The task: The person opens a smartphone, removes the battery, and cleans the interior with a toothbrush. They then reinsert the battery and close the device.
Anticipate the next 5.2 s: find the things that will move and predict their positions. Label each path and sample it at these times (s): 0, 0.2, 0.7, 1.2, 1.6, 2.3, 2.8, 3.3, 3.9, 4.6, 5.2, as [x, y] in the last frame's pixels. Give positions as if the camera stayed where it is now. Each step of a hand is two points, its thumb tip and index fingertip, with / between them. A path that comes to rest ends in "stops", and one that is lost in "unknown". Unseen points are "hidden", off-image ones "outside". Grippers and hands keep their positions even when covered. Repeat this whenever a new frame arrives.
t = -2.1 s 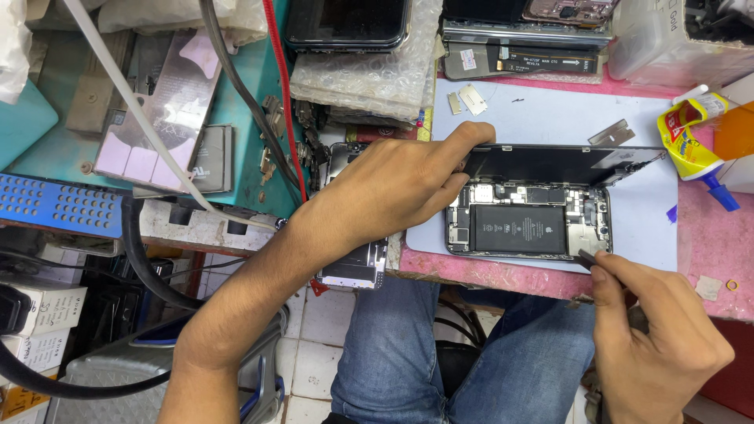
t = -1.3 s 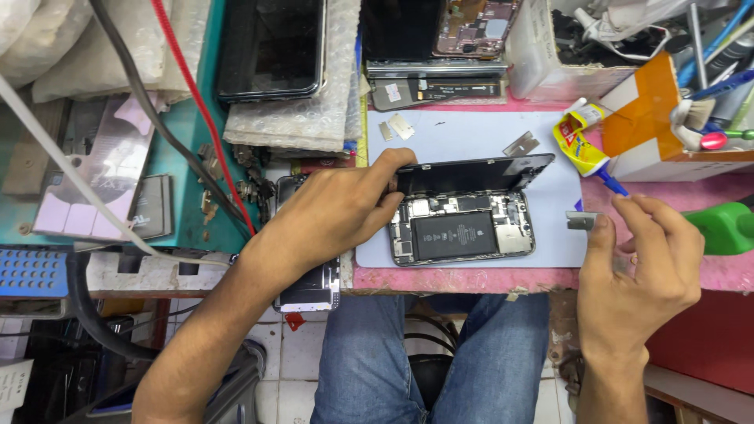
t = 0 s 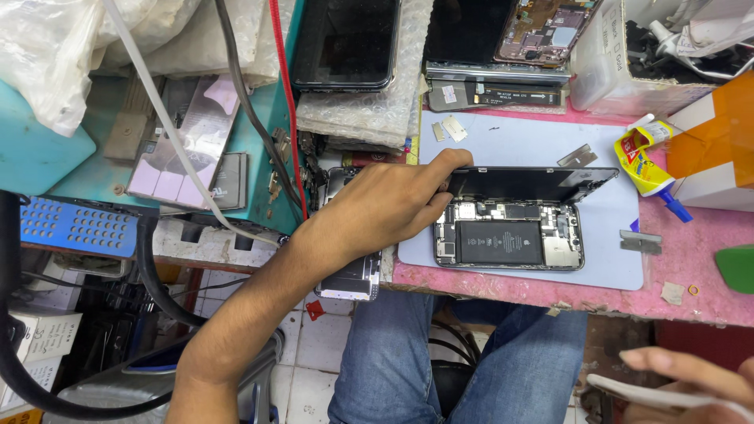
white and yellow toothbrush: [689, 400] [624, 414] [591, 351] [531, 279] [531, 262] [533, 309] [562, 288] [599, 297] [612, 300] [645, 313] [581, 318]
left hand: [446, 198]/[460, 159] [449, 198]/[462, 158] [448, 200]/[464, 160] [434, 200]/[470, 149] [429, 194]/[467, 149] [432, 195]/[469, 148] [437, 198]/[468, 149] [444, 208]/[472, 144] [440, 203]/[467, 145] stops
right hand: [739, 403]/[752, 377] [629, 412]/[628, 385] [583, 339]/[592, 317] [522, 302]/[492, 248] [517, 282]/[495, 230] [527, 324]/[495, 271] [555, 323]/[514, 266] [589, 324]/[557, 273] [589, 314]/[569, 273] [630, 323]/[619, 294] [565, 321]/[574, 293]

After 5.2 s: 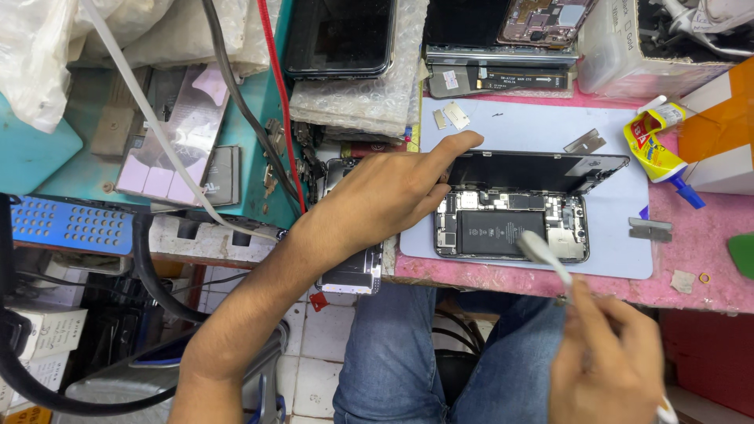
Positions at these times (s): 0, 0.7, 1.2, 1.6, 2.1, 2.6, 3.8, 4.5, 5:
black smartphone with hinged-open screen: [515, 207] [513, 206] [509, 209] [511, 206] [509, 206] [511, 208] [526, 222] [522, 220] [520, 219]
white and yellow toothbrush: [589, 309] [535, 291] [545, 285] [529, 279] [550, 296] [539, 275] [543, 265] [504, 293] [588, 307]
right hand: [572, 313]/[581, 283] [527, 304]/[526, 262] [519, 299]/[511, 256] [517, 296]/[509, 251] [524, 299]/[508, 254] [519, 283]/[507, 241] [520, 282]/[508, 229] [493, 286]/[484, 264] [589, 319]/[588, 293]

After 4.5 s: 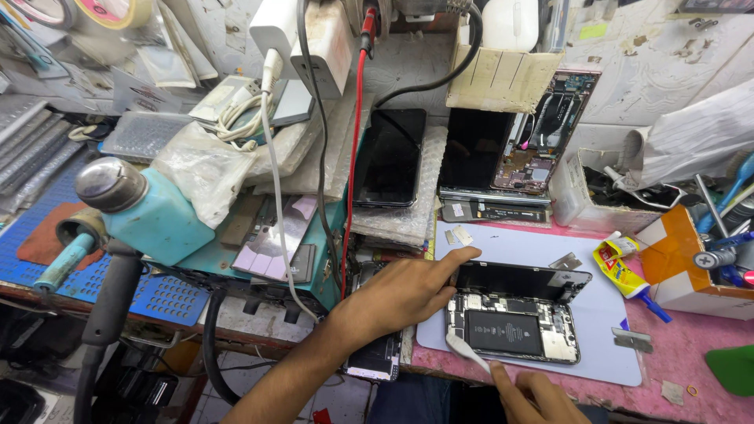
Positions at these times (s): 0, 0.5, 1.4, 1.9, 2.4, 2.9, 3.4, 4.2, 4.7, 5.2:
white and yellow toothbrush: [516, 393] [601, 416] hidden hidden hidden hidden [592, 414] [552, 390] outside outside
right hand: [506, 387]/[495, 362] outside/[598, 400] outside unknown

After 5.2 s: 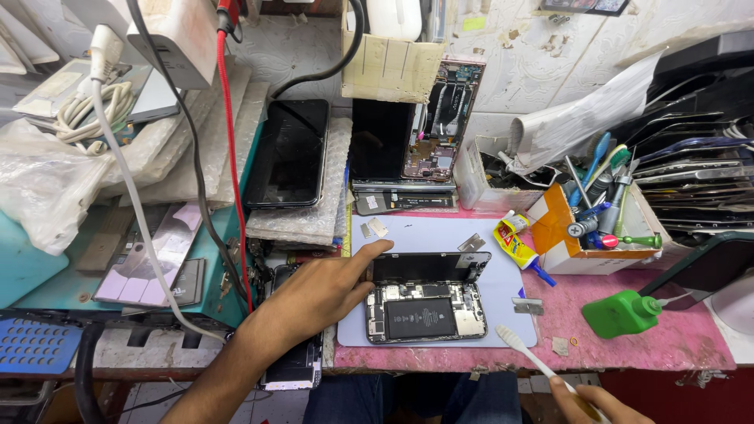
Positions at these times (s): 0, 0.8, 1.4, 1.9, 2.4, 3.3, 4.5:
white and yellow toothbrush: [565, 386] [543, 380] [535, 378] [509, 379] [508, 360] [523, 352] [448, 354]
right hand: [562, 404]/[540, 375] [529, 395]/[533, 374] [529, 394]/[526, 376] [519, 398]/[509, 377] [511, 392]/[504, 352] [516, 372]/[530, 340] [460, 380]/[440, 347]

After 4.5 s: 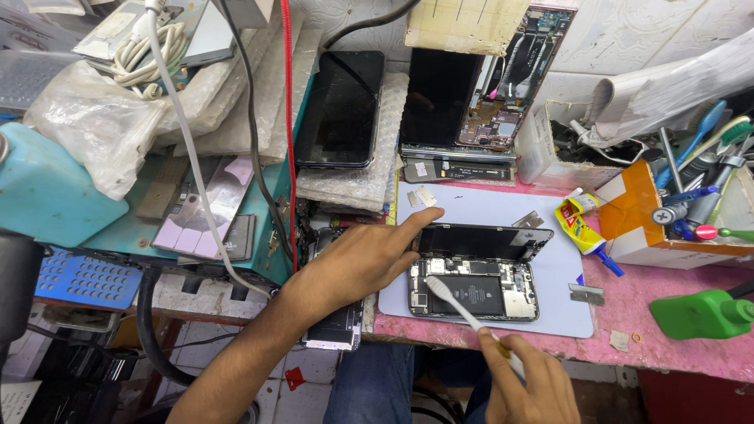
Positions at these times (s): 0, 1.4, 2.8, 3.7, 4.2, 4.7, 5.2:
black smartphone with hinged-open screen: [476, 273] [473, 278] [470, 289] [469, 286] [470, 287] [474, 287] [478, 287]
white and yellow toothbrush: [491, 339] [504, 301] [573, 273] [580, 273] stops
left hand: [415, 259]/[434, 207] [403, 259]/[434, 210] [431, 265]/[434, 248] [417, 324]/[440, 264] [416, 323]/[457, 255] [420, 331]/[434, 274] [425, 329]/[464, 259]
right hand: [499, 366]/[483, 330] [516, 331]/[493, 292] [570, 280]/[582, 263] [504, 327]/[519, 287] [492, 328]/[531, 261] [495, 325]/[531, 256] [496, 324]/[537, 259]

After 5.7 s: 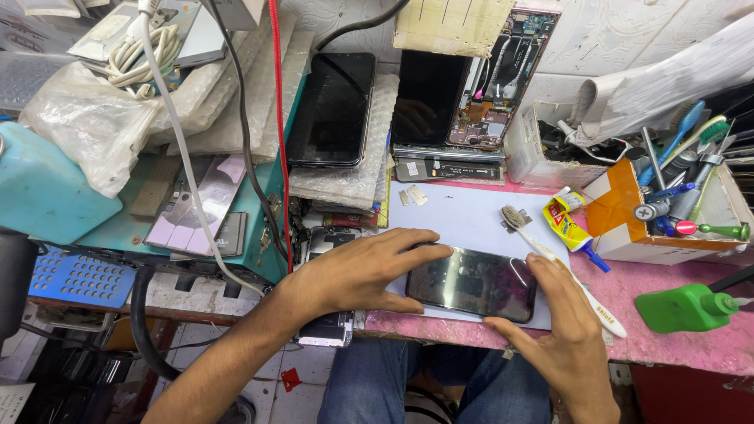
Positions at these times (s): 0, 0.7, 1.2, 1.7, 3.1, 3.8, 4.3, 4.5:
right hand: [490, 322]/[533, 260] [489, 324]/[525, 259] [489, 321]/[527, 260] [488, 321]/[530, 251] [489, 312]/[534, 253] [488, 311]/[533, 254] [487, 358]/[499, 352] [398, 401]/[405, 395]

